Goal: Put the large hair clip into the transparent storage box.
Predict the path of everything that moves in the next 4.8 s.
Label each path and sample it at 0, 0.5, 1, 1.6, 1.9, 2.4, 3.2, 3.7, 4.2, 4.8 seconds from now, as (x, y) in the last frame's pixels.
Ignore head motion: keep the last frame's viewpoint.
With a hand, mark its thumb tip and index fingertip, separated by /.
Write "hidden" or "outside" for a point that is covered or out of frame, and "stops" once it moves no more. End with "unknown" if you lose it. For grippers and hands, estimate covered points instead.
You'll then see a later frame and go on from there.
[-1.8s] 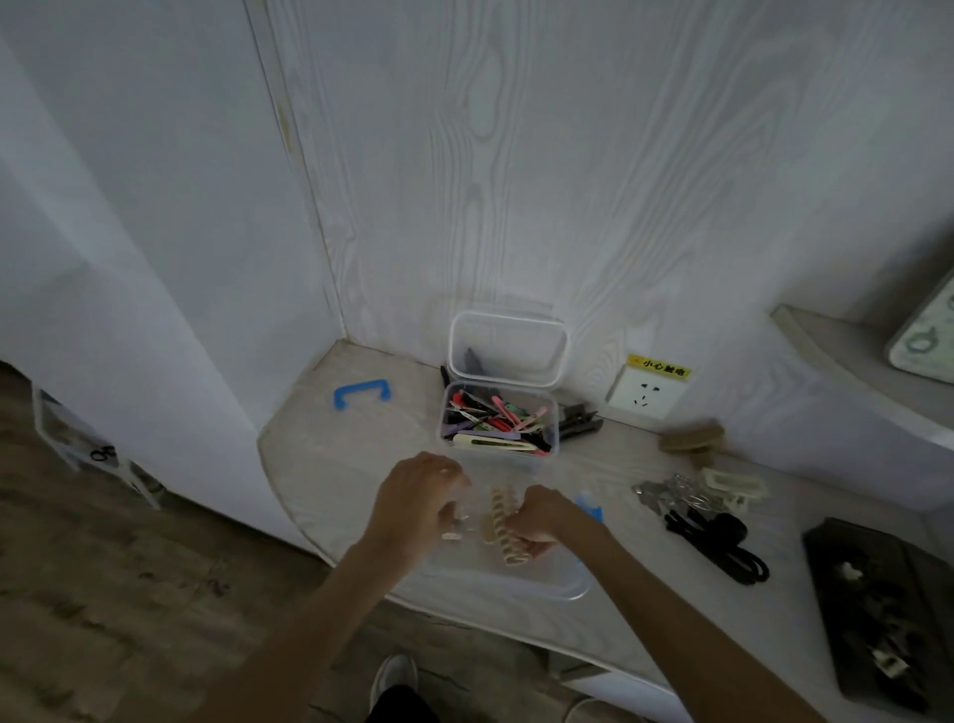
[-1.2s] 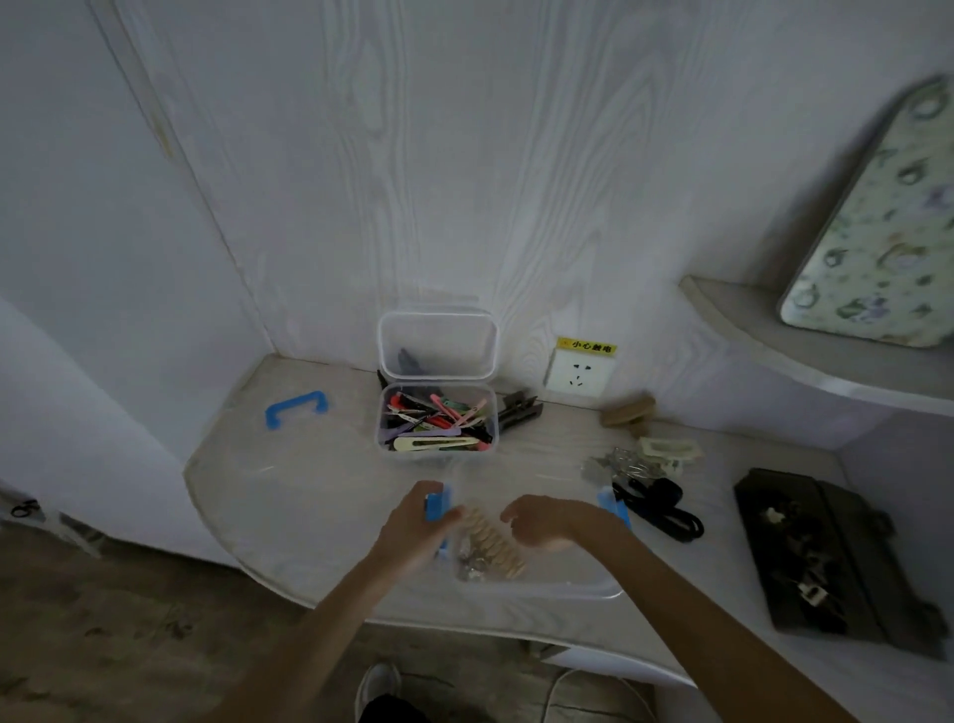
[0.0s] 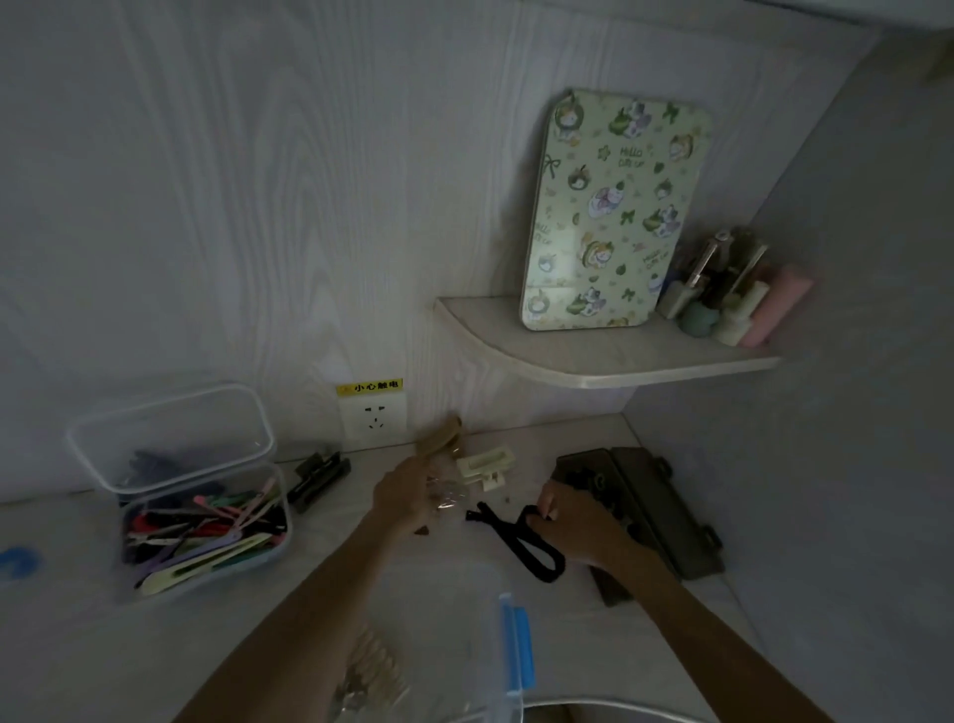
small clear box of colorful clips: (206, 531) (206, 531) (206, 531) (206, 531) (206, 531) (206, 531) (206, 531) (206, 531) (231, 524) (284, 502)
clear lid with white rim: (173, 440) (173, 440) (173, 440) (173, 440) (173, 440) (173, 440) (173, 440) (173, 440) (210, 432) (261, 420)
large silver metal claw clip: (446, 493) (389, 489) (366, 639) (349, 631) stops
large black claw clip: (519, 540) (494, 554) (435, 645) (412, 622) stops
dark brown rectangular claw clip: (319, 480) (319, 480) (319, 480) (319, 480) (334, 466) (350, 466) (399, 645) (372, 685) stops
cream rectangular claw clip: (486, 467) (486, 467) (486, 467) (486, 467) (486, 467) (493, 460) (447, 611) (458, 612) stops
tan rectangular claw clip: (440, 438) (440, 438) (440, 438) (440, 438) (440, 438) (440, 438) (440, 438) (440, 438) (419, 451) (413, 473)
left hand: (440, 494)/(441, 472) (378, 481)/(389, 465) (364, 614)/(375, 598) (339, 492)/(343, 492) (321, 479)/(320, 435) (349, 461)/(344, 438) (394, 642)/(406, 595) (130, 545)/(141, 522) (161, 546)/(169, 554) (132, 543)/(95, 523)
right hand: (525, 512)/(542, 515) (481, 542)/(479, 513) (411, 645)/(421, 590) (469, 512)/(448, 505) (505, 481)/(481, 434) (491, 470)/(497, 436) (453, 621)/(456, 586) (434, 474)/(431, 469) (423, 434)/(435, 434) (422, 455)/(421, 449)

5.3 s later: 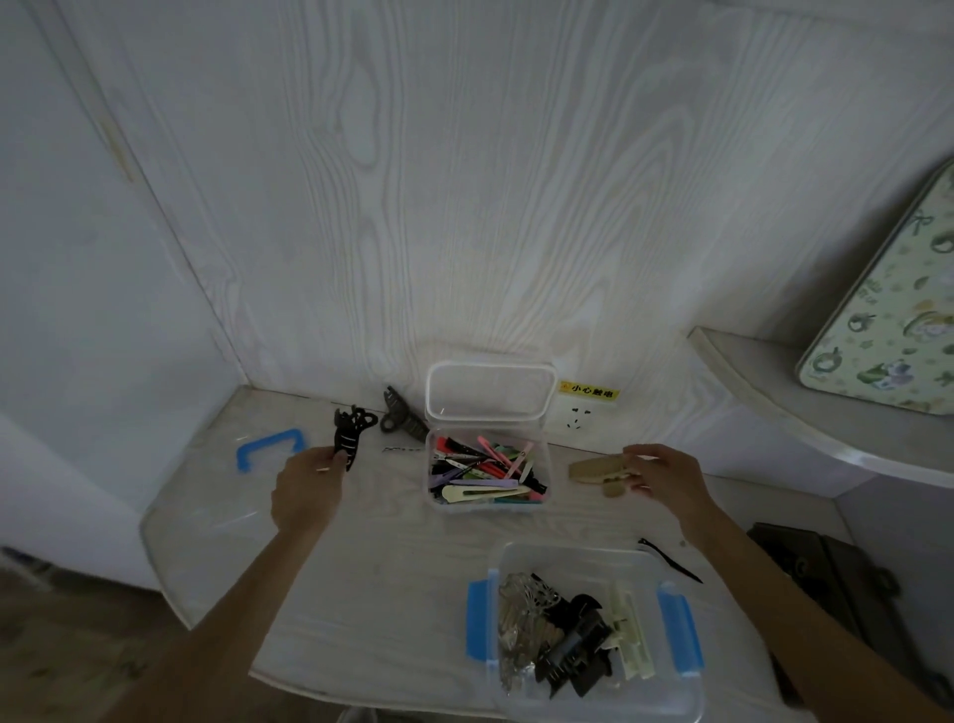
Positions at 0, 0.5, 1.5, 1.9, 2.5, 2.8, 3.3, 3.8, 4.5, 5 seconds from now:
tan rectangular claw clip: (602, 471) (626, 567) (623, 685) stops
black looped claw clip: (350, 432) (554, 599) (549, 580) stops
smoky gray looped claw clip: (401, 414) (401, 414) (401, 414) (401, 414) (380, 405) (370, 411) (529, 498) (569, 579) (599, 605) (599, 605)
thin black duckbill clip: (669, 559) (669, 559) (669, 559) (669, 559) (669, 559) (669, 559) (669, 559) (669, 559) (658, 552) (600, 479)
left hand: (339, 448)/(337, 450) (518, 592)/(528, 574) (527, 549)/(519, 562) (494, 520)/(481, 534) (379, 394)/(378, 411) (354, 395)/(359, 413) (514, 474)/(515, 475) (586, 588)/(571, 573) (387, 457)/(394, 425) (376, 445)/(367, 447)
right hand: (625, 462)/(621, 453) (665, 584)/(671, 572) (628, 676)/(614, 656) (583, 554)/(567, 546) (390, 435)/(393, 403) (390, 441)/(367, 417) (544, 512)/(530, 487) (622, 662)/(603, 625) (662, 579)/(659, 540) (594, 484)/(602, 485)

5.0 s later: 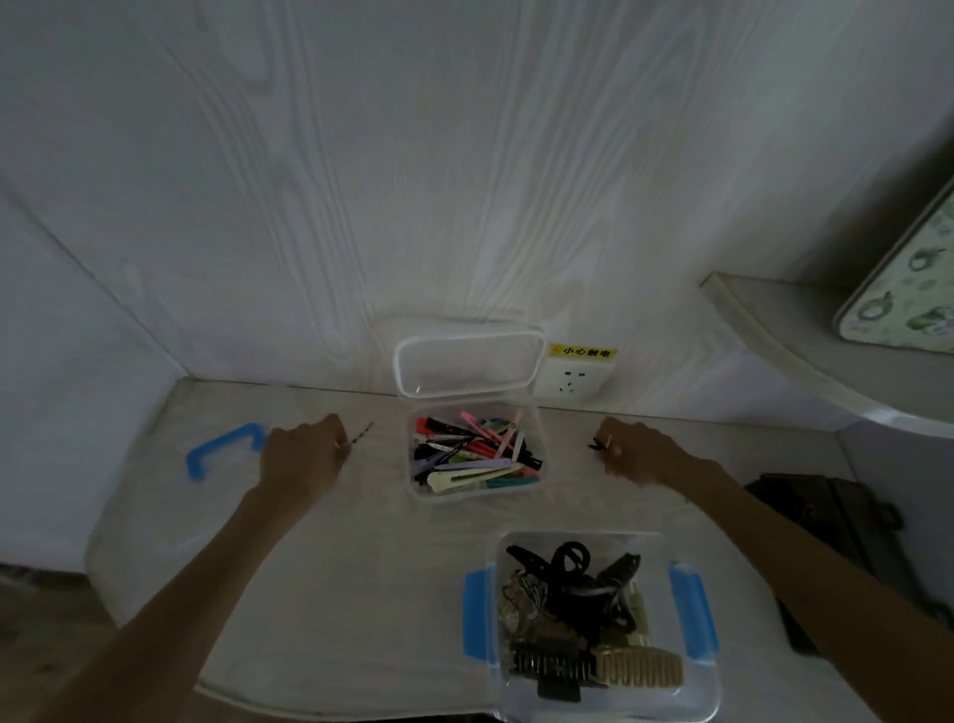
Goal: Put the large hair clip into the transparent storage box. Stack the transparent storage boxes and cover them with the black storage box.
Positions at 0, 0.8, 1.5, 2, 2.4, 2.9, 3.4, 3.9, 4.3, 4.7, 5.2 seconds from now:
clear storage box with blue latches: (593, 626) (593, 626) (593, 626) (593, 626) (593, 626) (593, 626) (593, 626) (578, 608) (534, 616) (278, 551) (185, 465)
clear lid with blue handle: (218, 471) (218, 471) (232, 474) (293, 471) (563, 560) (591, 606) (587, 600) (589, 606) (537, 612) (257, 543) (163, 453)
tan rectangular claw clip: (639, 668) (639, 668) (639, 668) (639, 668) (639, 668) (639, 668) (639, 668) (639, 668) (593, 672) (314, 558) (212, 432)
thin black duckbill clip: (599, 444) (480, 440) hidden hidden hidden hidden hidden hidden hidden hidden hidden
thin silver hairpin: (359, 435) (402, 431) hidden hidden hidden hidden hidden hidden hidden hidden hidden
left hand: (347, 436)/(338, 438) (392, 435)/(400, 422) (156, 502)/(106, 499) (188, 462)/(192, 456) (463, 534)/(454, 531) (517, 587)/(478, 555) (520, 591)/(462, 585) (496, 599)/(480, 599) (435, 624)/(413, 619) (151, 625)/(146, 651) (126, 530)/(132, 538)
right hand: (593, 451)/(601, 450) (501, 423)/(474, 412) (313, 443)/(319, 413) (380, 429)/(374, 436) (640, 527)/(633, 508) (679, 588)/(681, 549) (670, 599)/(683, 584) (667, 592)/(670, 592) (614, 586)/(628, 583) (330, 478)/(345, 477) (229, 407)/(281, 384)

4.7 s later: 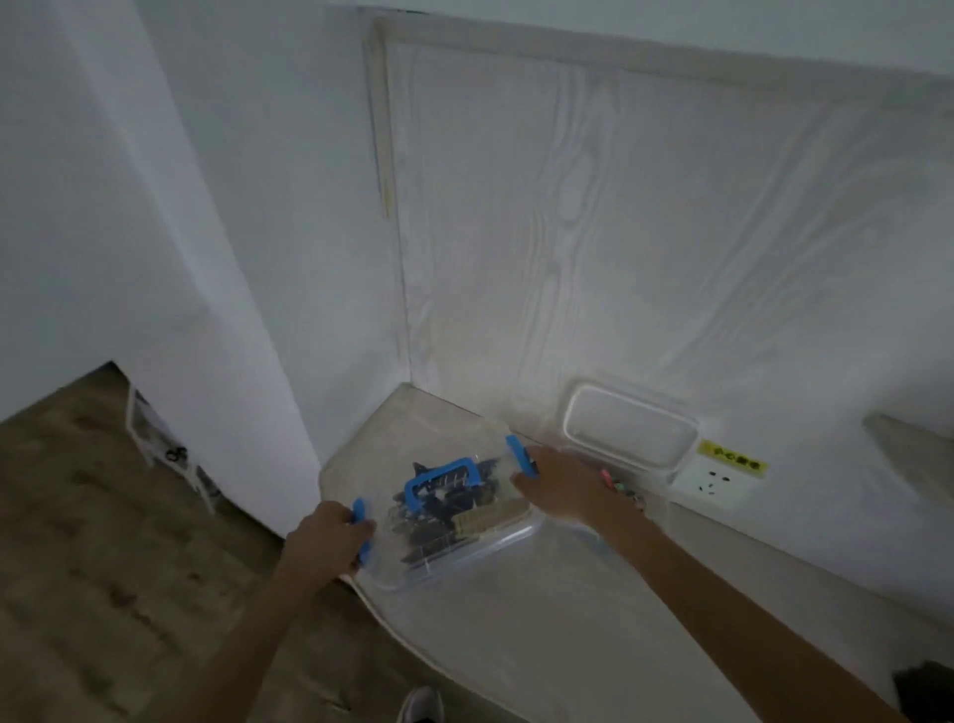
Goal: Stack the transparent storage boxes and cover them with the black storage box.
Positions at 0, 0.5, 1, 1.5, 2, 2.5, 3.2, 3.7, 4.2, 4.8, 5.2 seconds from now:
clear storage box with blue latches: (450, 514) (398, 433) (397, 412) (408, 419) stops
clear lid with blue handle: (446, 498) (391, 414) (391, 395) (404, 407) stops
small clear box of colorful clips: (619, 496) (619, 496) (619, 496) (619, 496) (619, 496) (619, 496) (619, 496) (619, 496) (619, 496) (628, 564) (531, 472)
clear lid with white rim: (629, 429) (629, 429) (629, 429) (629, 429) (625, 430) (634, 527) (632, 547) (630, 546) (627, 548) (629, 550) (529, 457)
tan rectangular claw clip: (489, 517) (435, 417) (433, 391) (436, 399) (438, 407) (438, 407) (438, 407) (438, 407) (438, 407) (438, 407) hidden
left hand: (370, 521)/(361, 538) (367, 459)/(361, 469) (379, 439)/(358, 447) (446, 418)/(443, 405) (591, 424)/(564, 391) (563, 558)/(569, 519) (582, 639)/(610, 563) (583, 624)/(615, 565) (591, 619)/(618, 566) (582, 546)/(577, 562) (479, 490)/(478, 501)
right hand: (512, 469)/(520, 474) (447, 405)/(476, 405) (422, 408)/(439, 405) (656, 482)/(652, 468) (686, 463)/(696, 445) (700, 600)/(701, 573) (656, 636)/(670, 554) (643, 624)/(667, 551) (649, 640)/(664, 575) (694, 599)/(687, 605) (611, 464)/(599, 464)

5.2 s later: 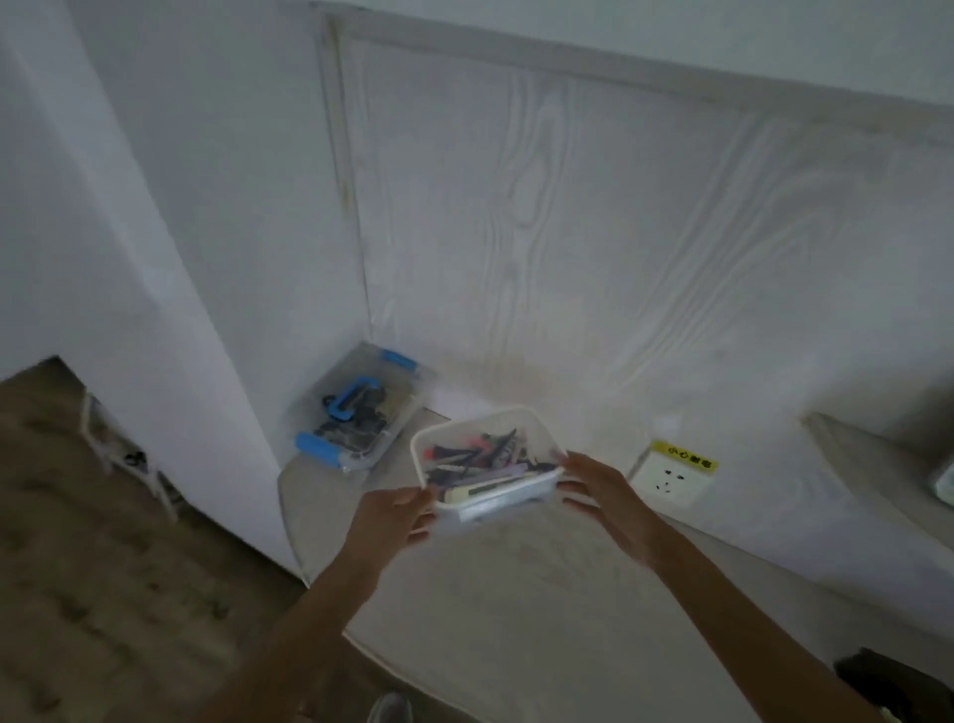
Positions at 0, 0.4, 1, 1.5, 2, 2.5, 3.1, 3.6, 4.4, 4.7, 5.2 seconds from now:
small clear box of colorful clips: (487, 471) (348, 375) (349, 370) (357, 385) stops
clear lid with white rim: (486, 456) (346, 367) (351, 368) (346, 362) stops
black hinged storage box: (894, 689) (894, 689) (894, 689) (894, 689) (894, 689) outside (678, 603) (680, 613) (674, 608) (675, 605) (557, 493)
left hand: (433, 489)/(432, 501) (318, 406)/(319, 408) (332, 399)/(329, 410) (502, 457)/(514, 459) (874, 696)/(844, 655) (839, 631)/(795, 633) (600, 475)/(615, 513) (636, 605)/(642, 555) (620, 621)/(639, 555) (643, 606)/(602, 520) (480, 495)/(479, 494)
right hand: (562, 461)/(552, 461) (399, 358)/(393, 353) (391, 354)/(396, 369) (572, 456)/(558, 465) outside outside (763, 608)/(748, 587) (705, 635)/(702, 590) (693, 677)/(700, 603) (710, 618)/(758, 611) (623, 514)/(613, 502)

